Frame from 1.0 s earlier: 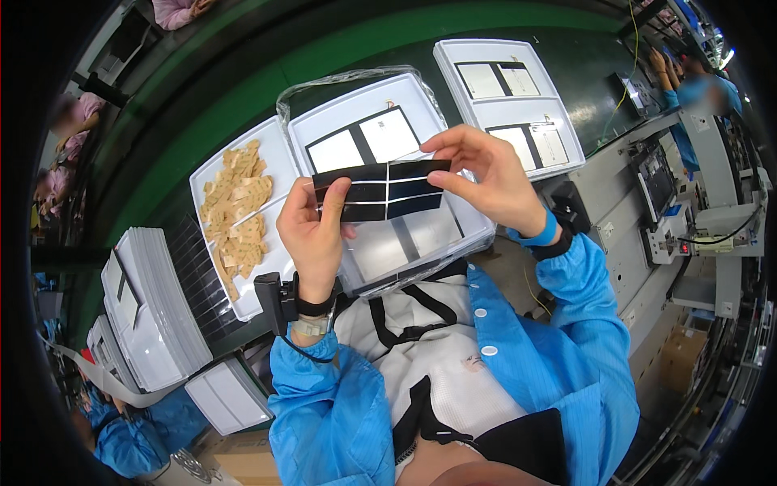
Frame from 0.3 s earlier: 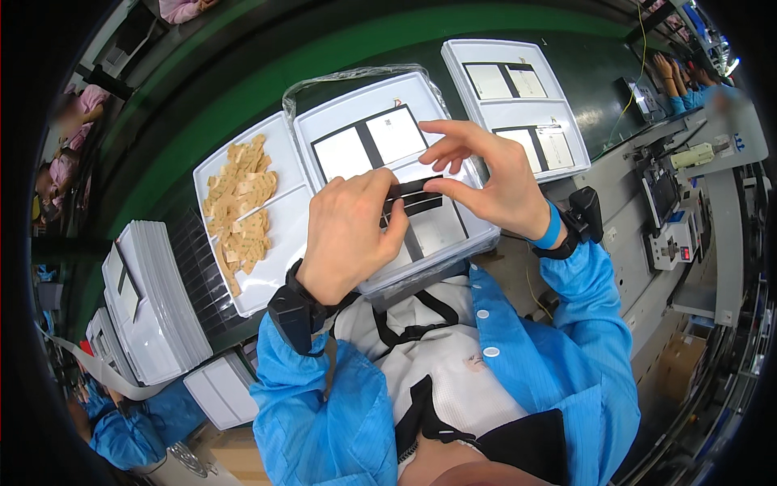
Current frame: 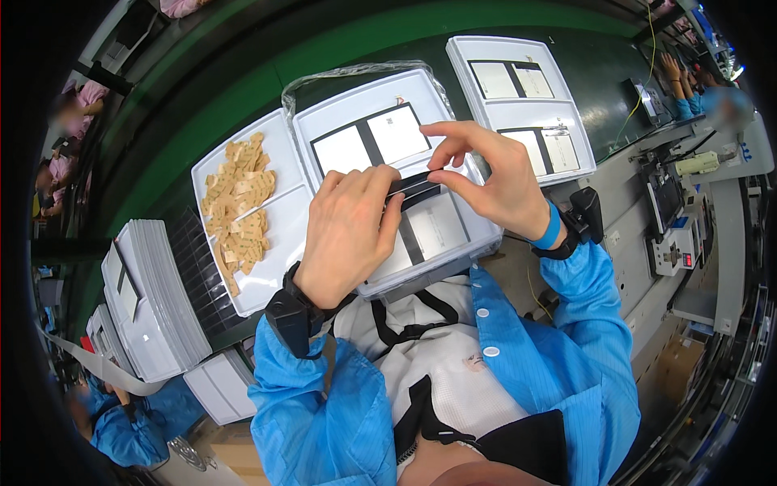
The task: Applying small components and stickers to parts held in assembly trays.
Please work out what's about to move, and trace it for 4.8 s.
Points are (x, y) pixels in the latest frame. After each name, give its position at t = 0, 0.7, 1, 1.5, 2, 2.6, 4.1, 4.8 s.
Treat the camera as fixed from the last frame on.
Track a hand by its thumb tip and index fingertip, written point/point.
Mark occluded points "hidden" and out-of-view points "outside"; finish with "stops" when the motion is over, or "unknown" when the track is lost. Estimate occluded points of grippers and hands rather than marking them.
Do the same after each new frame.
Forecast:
backing sheet of black tape strips: (402, 193) (395, 175) (398, 171) (398, 166) (393, 171) (394, 171) (389, 162) (393, 205)
black tape strip: (413, 180) (396, 143) (390, 130) (392, 115) (386, 117) stops
left hand: (396, 201)/(392, 185) (377, 177)/(373, 172) (373, 171)/(374, 167) (380, 159)/(371, 157) (381, 160)/(378, 125) (379, 160)/(378, 125) (381, 151)/(372, 124) (358, 201)/(342, 182)
right hand: (439, 177)/(427, 129) (431, 134)/(419, 94) (425, 117)/(410, 75) (409, 104)/(401, 82) (410, 115)/(402, 88) (407, 114)/(401, 87) (406, 147)/(395, 111) (407, 167)/(406, 133)

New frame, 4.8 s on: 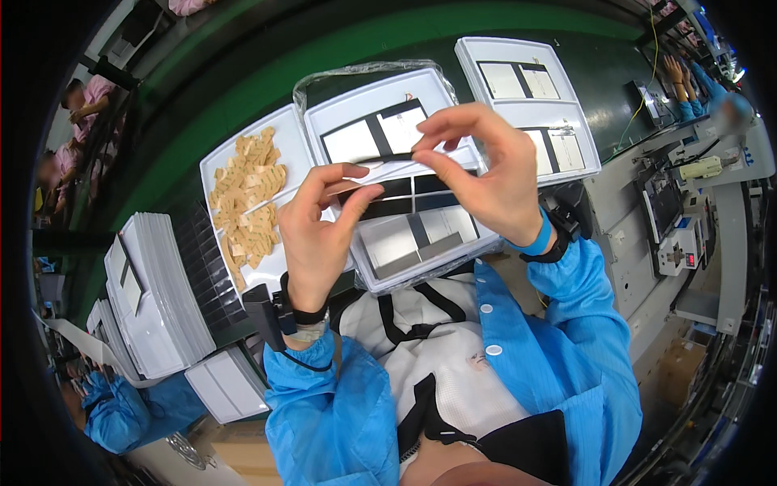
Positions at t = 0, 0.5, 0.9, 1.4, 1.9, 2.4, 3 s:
backing sheet of black tape strips: (407, 194) (376, 331) (401, 308) (408, 306) (411, 307) (417, 306) (358, 329)
black tape strip: (386, 158) (443, 196) stops
left hand: (372, 190)/(356, 170) (413, 241)/(412, 236) (421, 232)/(421, 220) (416, 232)/(426, 199) (416, 231)/(422, 198) (417, 229)/(413, 193) (355, 244)/(339, 262)
right hand: (423, 156)/(423, 122) (462, 188)/(454, 164) (457, 185)/(451, 157) (450, 188)/(449, 156) (457, 184)/(458, 160) (467, 203)/(462, 185) (471, 185)/(477, 152)

